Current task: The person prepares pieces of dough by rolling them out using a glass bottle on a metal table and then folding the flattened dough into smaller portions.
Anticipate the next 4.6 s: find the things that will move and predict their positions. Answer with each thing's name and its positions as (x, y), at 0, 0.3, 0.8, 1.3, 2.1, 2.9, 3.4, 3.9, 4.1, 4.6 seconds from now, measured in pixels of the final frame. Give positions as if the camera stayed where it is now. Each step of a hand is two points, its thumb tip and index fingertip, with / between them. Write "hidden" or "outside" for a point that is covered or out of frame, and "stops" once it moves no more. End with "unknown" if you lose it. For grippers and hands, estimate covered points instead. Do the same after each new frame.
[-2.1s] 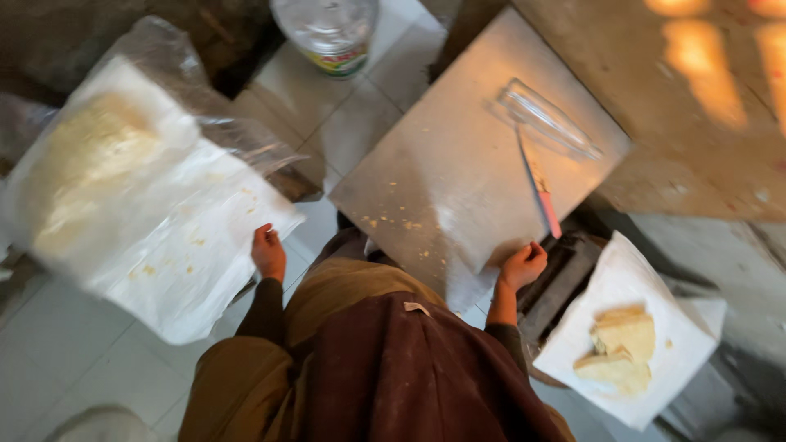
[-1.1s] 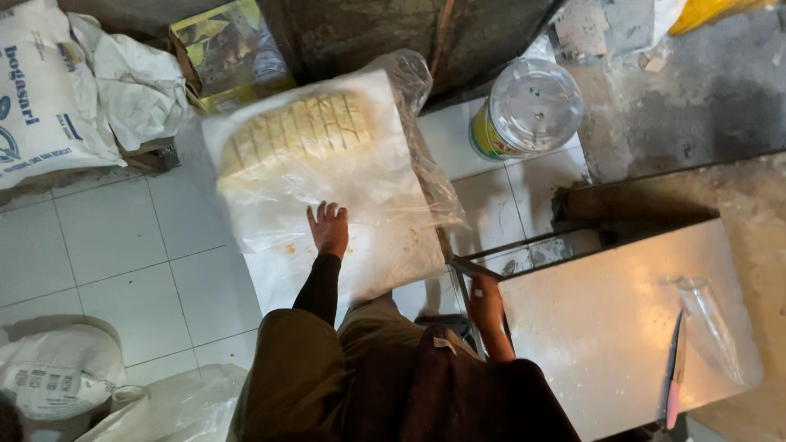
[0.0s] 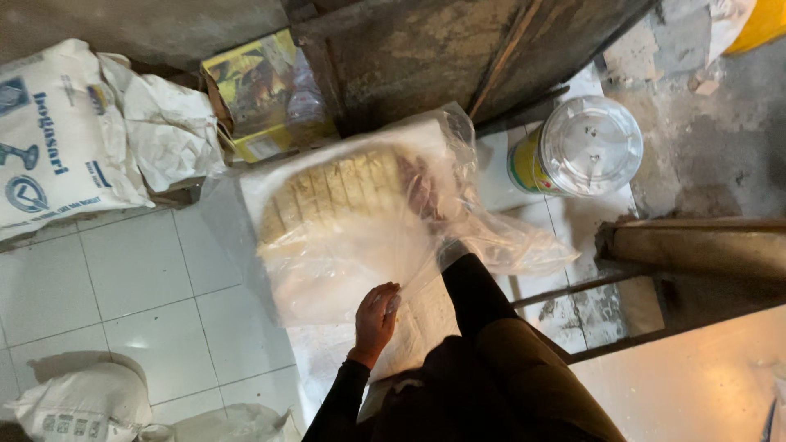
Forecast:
clear plastic sheet: (375, 221) (376, 225) (383, 224) (383, 212) (349, 163) (240, 175) (226, 186) (232, 185) (228, 186) (198, 182)
thick piece of yellow dough: (410, 179) (410, 179) (410, 179) (410, 179) (410, 179) (375, 185) (370, 187) (373, 193) (371, 194) (375, 209)
left hand: (395, 298)/(397, 287) (396, 298)/(397, 290) (398, 295)/(400, 284) (398, 294)/(398, 283) (252, 222)/(263, 217) (305, 283)/(300, 277) (303, 288)/(298, 284) (299, 285)/(295, 282) (300, 285)/(293, 281) (295, 290)/(284, 283)
right hand: (417, 220)/(420, 207) (407, 190)/(411, 177) (401, 179)/(404, 167) (397, 172)/(400, 160) (391, 164)/(389, 154) (346, 177)/(343, 162) (342, 173)/(338, 163) (348, 181)/(346, 176) (347, 188)/(351, 186) (366, 213)/(353, 196)

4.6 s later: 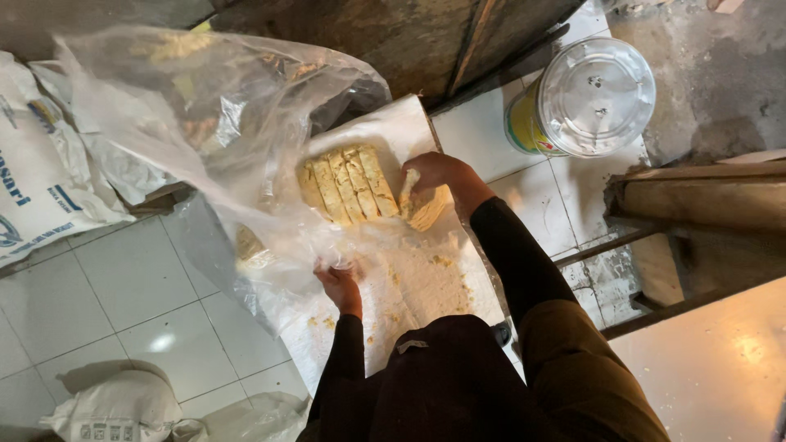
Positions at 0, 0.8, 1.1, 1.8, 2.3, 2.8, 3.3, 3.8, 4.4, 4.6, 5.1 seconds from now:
clear plastic sheet: (239, 153) (288, 274) (226, 229) (354, 260) (394, 222) (376, 208) (442, 214) (425, 211) (409, 232) stops
thick piece of yellow dough: (422, 200) (474, 313) (447, 334) (457, 323) (471, 322) (456, 319) (447, 308) (465, 293) (472, 310) (469, 308) (466, 304)
left hand: (333, 265)/(323, 256) (404, 334)/(412, 312) (342, 298)/(298, 300) (437, 317)/(441, 295) (485, 243)/(486, 228) (449, 190)/(449, 170) (558, 240)/(555, 237) (456, 271)/(458, 265) (441, 321)/(460, 272) (438, 322)/(449, 276) (438, 321)/(447, 270)
right hand: (414, 198)/(403, 176) (458, 295)/(473, 278) (441, 334)/(451, 314) (444, 329)/(451, 310) (450, 321)/(458, 313) (446, 318)/(455, 304) (452, 299)/(458, 288) (455, 304)/(460, 291) (444, 326)/(468, 287) (446, 324)/(466, 288) (444, 325)/(462, 281)

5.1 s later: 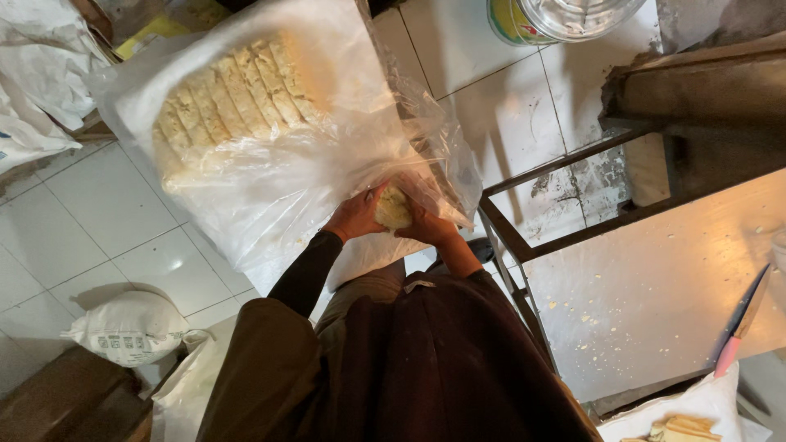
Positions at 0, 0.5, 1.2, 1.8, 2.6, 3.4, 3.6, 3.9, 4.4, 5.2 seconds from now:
thick piece of yellow dough: (392, 207) (391, 222) (393, 235) (563, 292) (601, 290) (596, 299) (595, 298) (599, 302) (586, 282) (602, 296)
left hand: (387, 231)/(385, 178) (385, 234)/(390, 197) (393, 255)/(393, 219) (546, 288)/(582, 281) (602, 292)/(613, 272) (612, 275)/(618, 266) (615, 273)/(623, 264) (608, 276)/(619, 264) (542, 291)/(553, 281) (563, 303)/(569, 294)
right hand: (396, 234)/(405, 187) (388, 235)/(398, 201) (395, 258)/(398, 222) (547, 299)/(584, 292) (615, 298)/(621, 288) (641, 276)/(655, 275) (644, 273)/(658, 273) (634, 300)/(642, 299) (551, 307)/(568, 306) (566, 325)/(594, 318)

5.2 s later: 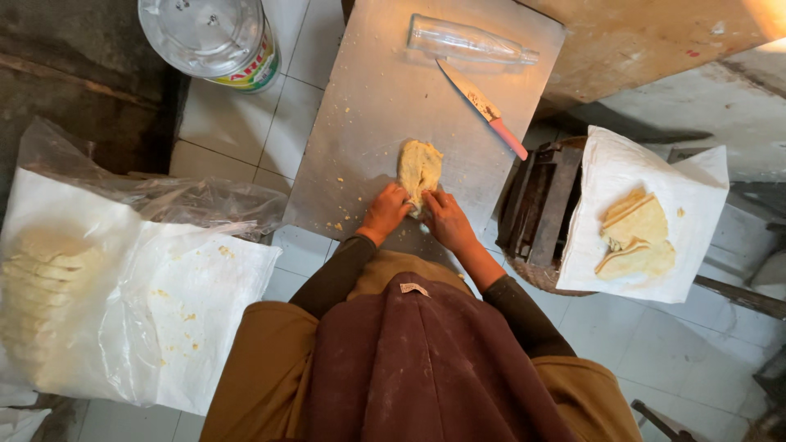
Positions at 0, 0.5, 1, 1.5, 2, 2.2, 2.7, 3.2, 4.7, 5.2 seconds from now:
left hand: (412, 206)/(406, 197) (406, 213)/(404, 196) (410, 198)/(409, 193) (399, 210)/(397, 203) (400, 205)/(399, 205) (398, 207)/(396, 201) (384, 213)/(385, 210) (380, 197)/(381, 189) (403, 159)/(397, 156) (380, 171)/(377, 165)
right hand: (423, 217)/(425, 193) (424, 211)/(424, 194) (422, 199)/(413, 182) (426, 214)/(410, 199) (414, 205)/(414, 197) (399, 184)/(402, 169) (374, 191)/(372, 160) (375, 185)/(378, 150) (410, 120)/(412, 114) (370, 135)/(372, 112)

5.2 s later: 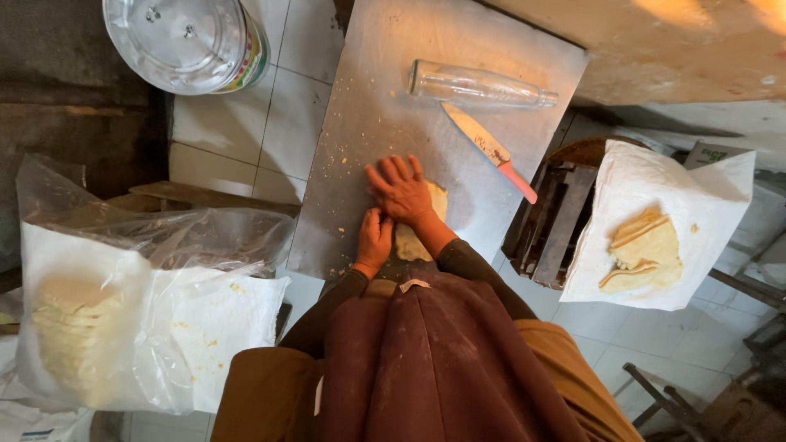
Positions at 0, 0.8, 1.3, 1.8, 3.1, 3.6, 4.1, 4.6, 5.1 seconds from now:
left hand: (390, 217)/(386, 209) (404, 226)/(395, 217) (420, 223)/(412, 208) (471, 233)/(471, 201) (419, 246)/(414, 214) (414, 259)/(419, 233) (402, 259)/(407, 245) (384, 254)/(375, 231) (391, 260)/(382, 232)
right hand: (378, 185)/(380, 161) (413, 187)/(418, 169) (465, 194)/(475, 183) (449, 218)/(462, 201) (443, 234)/(449, 214) (427, 265)/(440, 253) (426, 266)/(422, 260) (374, 253)/(372, 225) (362, 261)/(364, 218)

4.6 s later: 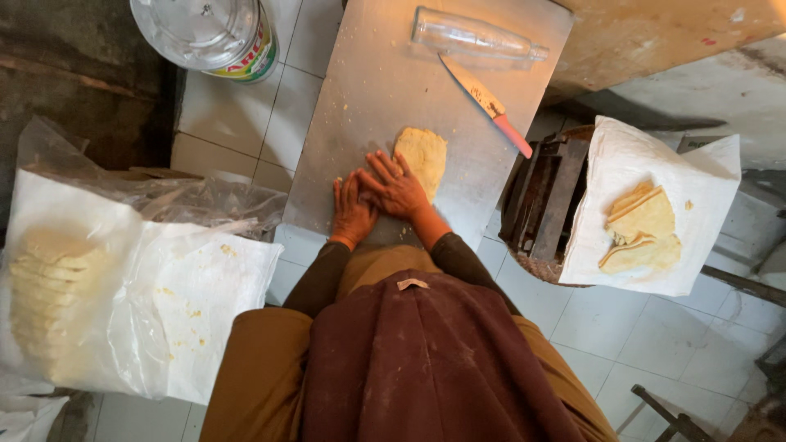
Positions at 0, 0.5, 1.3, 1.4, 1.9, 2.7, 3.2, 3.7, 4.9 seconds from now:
thick piece of yellow dough: (419, 165) (420, 168) (412, 173) (412, 180) (409, 172) (417, 163) (411, 165) stops
left hand: (378, 205)/(369, 178) (385, 211)/(376, 182) (386, 215)/(382, 192) (388, 216)/(384, 190) (386, 211)/(383, 186) (387, 211)/(380, 182) (390, 214)/(382, 181) (390, 216)/(381, 185) (392, 218)/(383, 189)
right hand: (368, 195)/(366, 165) (356, 198)/(358, 155) (356, 161)/(362, 122) (361, 149)/(365, 111) (390, 126)/(403, 91) (373, 172)/(375, 142) (384, 156)/(398, 124) (378, 153)/(397, 115) (354, 157)/(360, 116)

